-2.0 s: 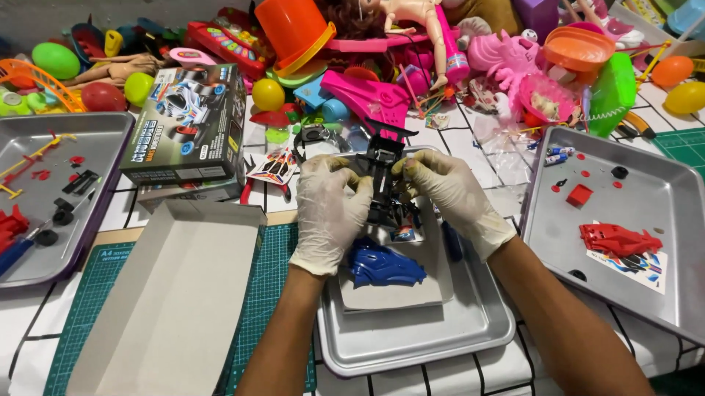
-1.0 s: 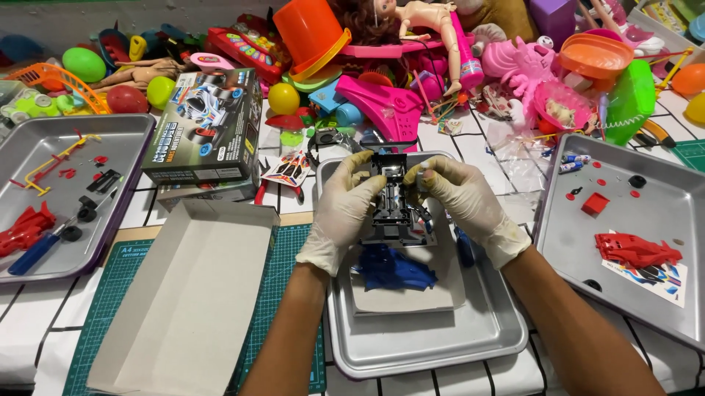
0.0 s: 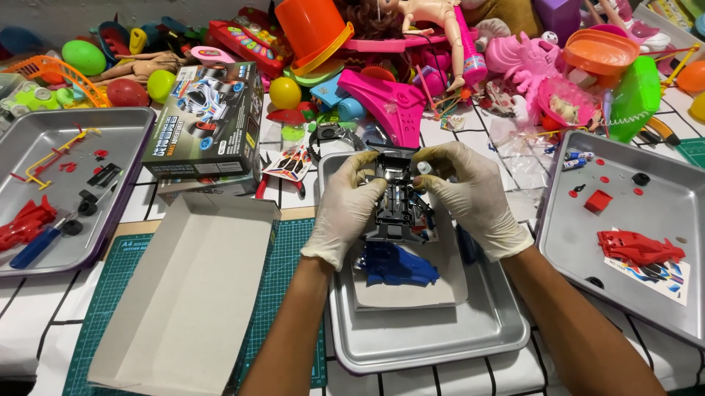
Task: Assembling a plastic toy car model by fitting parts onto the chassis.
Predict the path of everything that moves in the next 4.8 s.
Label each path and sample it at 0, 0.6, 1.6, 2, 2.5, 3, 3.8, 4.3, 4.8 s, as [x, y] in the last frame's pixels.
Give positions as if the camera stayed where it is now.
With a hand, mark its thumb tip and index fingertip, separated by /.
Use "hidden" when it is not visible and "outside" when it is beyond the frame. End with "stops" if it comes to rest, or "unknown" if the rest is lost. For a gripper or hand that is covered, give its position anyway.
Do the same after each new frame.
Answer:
black toy car chassis: [394, 198] [404, 202] [404, 206] [406, 206] [403, 210] [406, 213] [409, 218] [412, 217] [413, 222]
small silver electric motor: [424, 167] [411, 175] [401, 174] [399, 173] [401, 177] [401, 180] [403, 181] [405, 182] hidden
left hand: [384, 186]/[377, 152] [400, 196]/[397, 162] [398, 193]/[393, 162] [403, 179]/[390, 166] [401, 179]/[389, 171] [408, 184]/[394, 174] [403, 185]/[391, 176] [408, 179]/[394, 174] [408, 184]/[398, 177]
right hand: [404, 179]/[416, 156] [408, 185]/[418, 167] [407, 180]/[407, 174] [408, 180]/[408, 176] [423, 166]/[429, 157] [409, 175]/[414, 170] [412, 178]/[418, 184] [412, 171]/[415, 162] [403, 181]/[408, 172]

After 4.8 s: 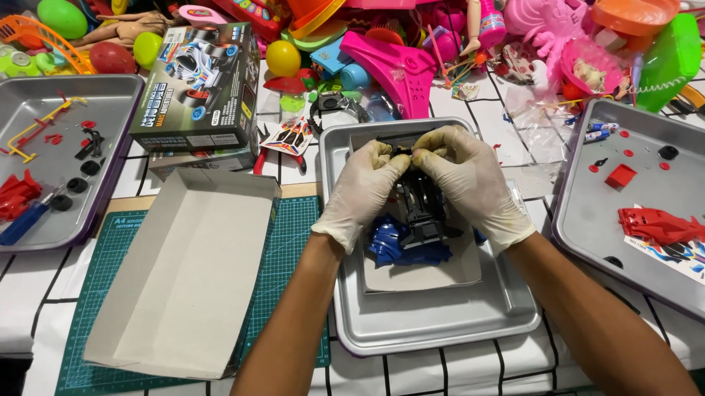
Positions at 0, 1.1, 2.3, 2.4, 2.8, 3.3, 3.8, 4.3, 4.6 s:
black toy car chassis: [420, 199] [414, 197] [411, 175] stops
left hand: [415, 158]/[404, 150] [421, 157]/[410, 143] [406, 168]/[401, 133] [406, 165]/[398, 130] [409, 166]/[405, 133] [409, 161]/[407, 133] [403, 166]/[401, 126] [409, 161]/[401, 128] [407, 159]/[401, 127]
right hand: [410, 154]/[416, 144] [414, 150]/[433, 144] [424, 141]/[432, 133] [409, 157]/[427, 133] [415, 160]/[431, 131] [418, 159]/[429, 133] [424, 153]/[434, 129] [416, 152]/[433, 133] [416, 152]/[433, 132]

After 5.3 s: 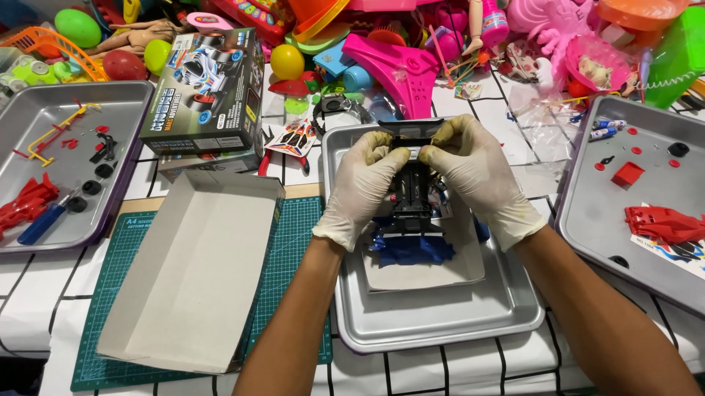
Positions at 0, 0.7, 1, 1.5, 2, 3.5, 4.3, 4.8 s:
black toy car chassis: [412, 179] [389, 166] [378, 156] [333, 149] [318, 149] [351, 173] [358, 165] [354, 163]
small silver electric motor: [413, 153] [391, 140] [379, 130] [326, 117] [327, 116] hidden [357, 139] [352, 141]
left hand: [412, 151]/[404, 140] [399, 138]/[384, 125] [381, 130]/[364, 116] [328, 120]/[308, 109] [326, 117]/[308, 107] [364, 147]/[354, 132] [346, 138]/[335, 124] [328, 127]/[326, 122]
right hand: [419, 151]/[439, 138] [427, 146]/[427, 137] [435, 171]/[430, 159] [420, 150]/[418, 148] [417, 139]/[415, 142] [393, 151]/[402, 142] [405, 150]/[409, 145] [401, 145]/[399, 135]

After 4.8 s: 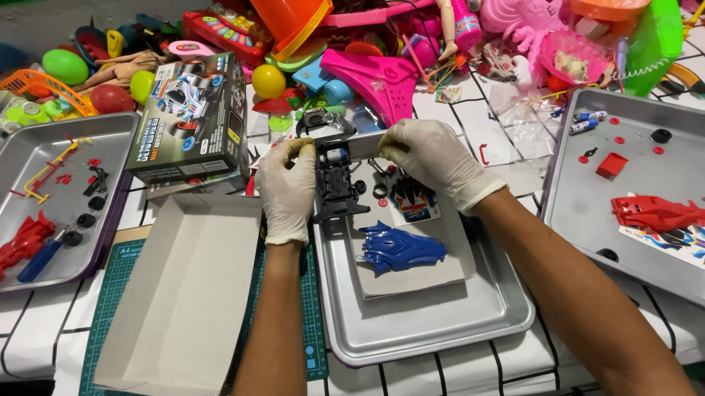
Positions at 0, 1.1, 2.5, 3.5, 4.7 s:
black toy car chassis: [335, 179] [348, 206] stops
small green gear: hidden [357, 149] [362, 165] [363, 165] [361, 148]
thin metal axle: hidden hidden [369, 162] hidden [373, 147]
left hand: [311, 144]/[310, 139] [353, 153]/[357, 152] [359, 164]/[368, 160] [363, 162]/[368, 161] [351, 151]/[353, 143]
right hand: [385, 155]/[382, 145] [371, 151]/[367, 138] [375, 152]/[373, 153] [381, 153]/[375, 159] [382, 142]/[381, 140]

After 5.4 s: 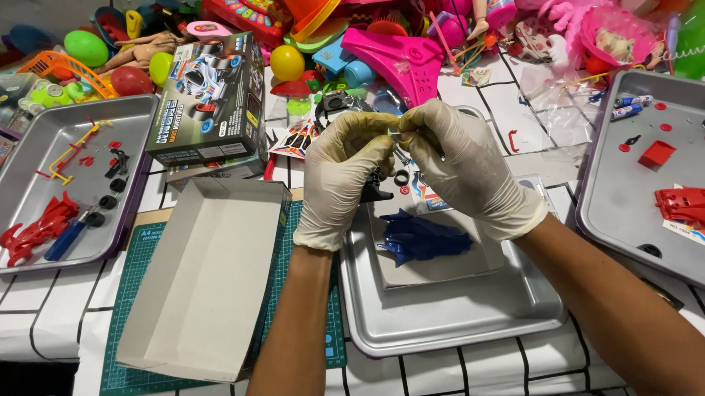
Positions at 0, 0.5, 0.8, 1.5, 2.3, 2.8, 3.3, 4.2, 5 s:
small green gear: [390, 133] [396, 134] [395, 128] [391, 133] [383, 138] [379, 143] [376, 139] [386, 139] [380, 135]
thin metal axle: [398, 133] [399, 130] [400, 128] [398, 133] [389, 139] [387, 143] [387, 139] [393, 138] [390, 133]
left hand: [395, 137]/[388, 122] [403, 139]/[396, 123] [391, 136]/[389, 121] [334, 117]/[328, 102] [390, 146]/[384, 128] [390, 149]/[391, 133] [385, 143]/[380, 125] [396, 144]/[388, 128] [392, 137]/[380, 119]
right hand: [409, 131]/[404, 126] [411, 131]/[401, 128] [408, 129]/[407, 127] [400, 130]/[401, 129] [397, 153]/[393, 136] [394, 142]/[387, 142] [396, 141]/[395, 124] [396, 131]/[394, 125] [401, 131]/[401, 126]

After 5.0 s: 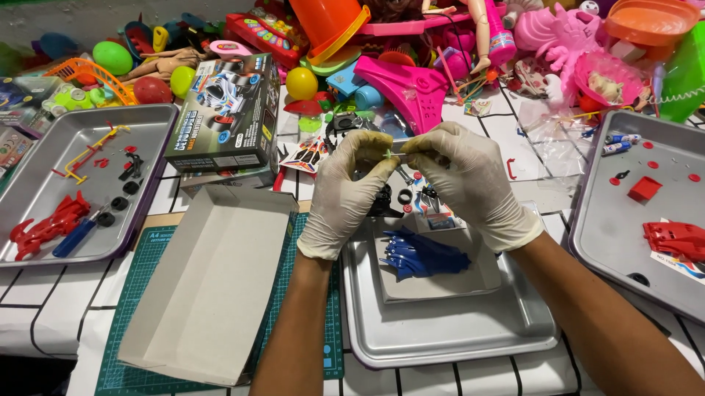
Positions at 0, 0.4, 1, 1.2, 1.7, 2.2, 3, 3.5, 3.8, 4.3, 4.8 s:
black toy car chassis: [382, 201] [370, 181] [368, 175] [383, 175] [394, 176] [394, 178] [392, 183] [386, 180] [386, 181] stops
small silver electric motor: hidden [371, 157] [375, 149] [389, 148] [399, 152] [400, 151] [393, 160] [385, 154] [387, 156] [388, 154] [395, 158]
small green gear: [389, 155] [390, 156] [391, 154] [395, 141] [388, 139] [389, 139] hidden hidden hidden hidden hidden
thin metal axle: [399, 154] [401, 155] [404, 152] [406, 141] [401, 141] [402, 142] [392, 145] [395, 145] stops
left hand: [401, 158]/[390, 141] [358, 168]/[340, 171] [353, 154]/[350, 155] [364, 156]/[360, 144] [375, 164]/[379, 131] [378, 162]/[383, 127] [381, 147]/[374, 136] [370, 140]/[362, 133] [375, 140]/[368, 134] [375, 139]/[366, 131] [383, 142]/[375, 132]
right hand: [408, 153]/[409, 149] [410, 157]/[409, 151] [413, 150]/[412, 144] [417, 141]/[416, 135] [418, 144]/[414, 139] [420, 144]/[415, 143] [412, 149]/[404, 151] [419, 143]/[421, 137] [419, 147]/[419, 145] [421, 136]/[419, 142] [414, 142]/[415, 146]

